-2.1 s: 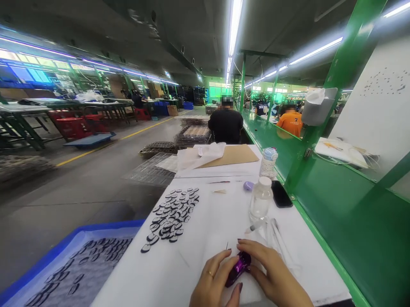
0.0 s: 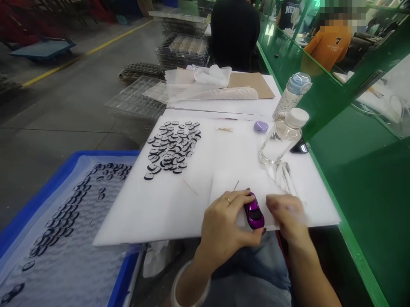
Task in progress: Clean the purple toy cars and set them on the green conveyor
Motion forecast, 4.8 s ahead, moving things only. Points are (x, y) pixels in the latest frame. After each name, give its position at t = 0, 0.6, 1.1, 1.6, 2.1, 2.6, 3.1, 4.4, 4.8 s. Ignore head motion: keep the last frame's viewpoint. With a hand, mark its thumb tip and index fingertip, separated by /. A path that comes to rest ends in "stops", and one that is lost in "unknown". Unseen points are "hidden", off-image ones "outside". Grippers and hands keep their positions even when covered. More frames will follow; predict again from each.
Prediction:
clear plastic syringe: (290, 208) (292, 214) (311, 195) (312, 197) (315, 205) (319, 234) (303, 239) (259, 165) (259, 165)
thin toothpick: (236, 185) (236, 185) (236, 185) (236, 185) (236, 185) (236, 185) (236, 185) (270, 208) (284, 204)
right hand: (293, 207)/(293, 229) (282, 210)/(294, 229) (345, 187)/(301, 213) (346, 193)/(299, 214) (354, 199)/(300, 221) (367, 256)/(306, 238) (357, 248)/(303, 249) (283, 212)/(282, 209) (292, 207)/(293, 205)

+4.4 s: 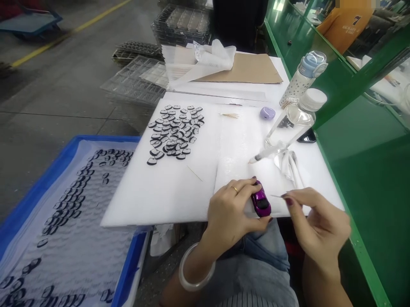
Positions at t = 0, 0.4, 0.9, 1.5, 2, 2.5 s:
purple toy car: (260, 200) (260, 198) (259, 199) (256, 198) (255, 193) (256, 191)
thin toothpick: (277, 196) (292, 193) (296, 174) (249, 157) (251, 153) (251, 153)
white wiping cloth: (291, 167) (291, 167) (291, 167) (291, 167) (298, 170) (367, 164)
left hand: (266, 211)/(262, 188) (266, 212)/(261, 188) (264, 212)/(261, 188) (257, 211)/(261, 190) (254, 205)/(266, 184) (255, 204)/(265, 184)
right hand: (291, 201)/(292, 197) (301, 196)/(303, 193) (302, 171)/(303, 171) (254, 152)/(252, 155) (303, 150)/(300, 156) outside/(395, 164)

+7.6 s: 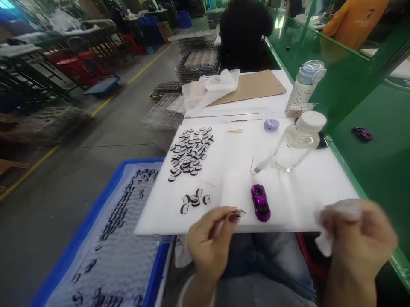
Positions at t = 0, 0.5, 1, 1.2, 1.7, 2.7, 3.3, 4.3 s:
white wiping cloth: (334, 222) (276, 264) (261, 226) (255, 237) (269, 228) (277, 207) stops
small black-edged car window: (238, 212) (259, 234) (247, 234) (243, 236) (255, 231) (264, 208) (262, 207) (261, 207)
left hand: (230, 214)/(233, 212) (264, 247)/(268, 229) (242, 236)/(251, 225) (245, 236)/(252, 226) (247, 235)/(253, 224) (264, 213)/(268, 204) (257, 209)/(263, 197) (254, 206)/(261, 195)
right hand: (332, 206)/(332, 208) (264, 233)/(265, 243) (267, 234)/(258, 230) (266, 244)/(253, 242) (272, 238)/(263, 237) (272, 205)/(267, 203) (271, 209)/(269, 203) (266, 206)/(266, 202)

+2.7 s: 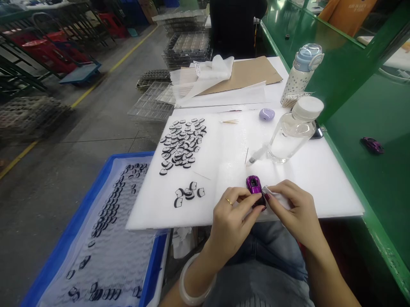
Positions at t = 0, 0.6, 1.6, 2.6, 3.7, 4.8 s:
purple toy car: (256, 190) (255, 192) (253, 191) (254, 190) hidden outside
purple toy car: (372, 145) (372, 145) (372, 145) (372, 145) (396, 171) (247, 200)
clear plastic syringe: (259, 153) (259, 153) (259, 153) (259, 153) (259, 153) (289, 192)
white wiping cloth: (272, 196) (271, 195) (274, 194) (311, 173) stops
left hand: (259, 203)/(263, 193) (252, 199)/(259, 187) (249, 196)/(256, 185) (276, 238)/(258, 198) (261, 200)/(263, 189) (260, 212)/(256, 189)
right hand: (268, 194)/(263, 193) (266, 199)/(264, 192) (262, 196)/(262, 192) (290, 180)/(289, 169) (378, 174)/(393, 162) (291, 197)/(280, 202)

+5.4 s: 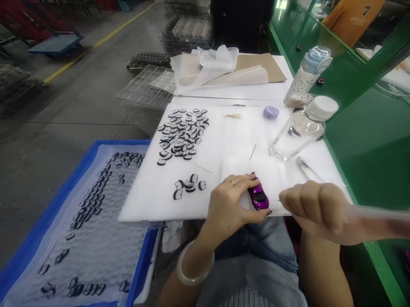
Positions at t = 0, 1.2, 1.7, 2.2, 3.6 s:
clear plastic syringe: (359, 213) (324, 199) (328, 209) (310, 160) (282, 154)
thin toothpick: (253, 151) (253, 151) (253, 151) (253, 151) (262, 187)
right hand: (386, 214)/(323, 222) (363, 203)/(305, 208) (389, 216)/(310, 214) (336, 160)/(290, 175) (271, 189)/(269, 184)

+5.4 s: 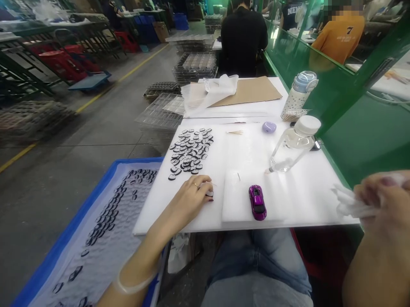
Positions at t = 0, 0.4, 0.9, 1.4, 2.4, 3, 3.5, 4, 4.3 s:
white wiping cloth: hidden (308, 211) (254, 198) (253, 209) (275, 209) (272, 209) (266, 207) (307, 181) (307, 181)
small black-edged car window: (209, 194) (243, 205) (244, 203) (247, 204) (258, 206) (258, 206) (258, 207) (260, 206) (263, 200)
left hand: (208, 193)/(209, 193) (239, 206)/(243, 197) (246, 203)/(252, 198) (248, 205)/(252, 200) (252, 205)/(259, 197) (252, 206)/(258, 196) (257, 215)/(259, 198) (272, 226)/(259, 207) (263, 206)/(260, 197)

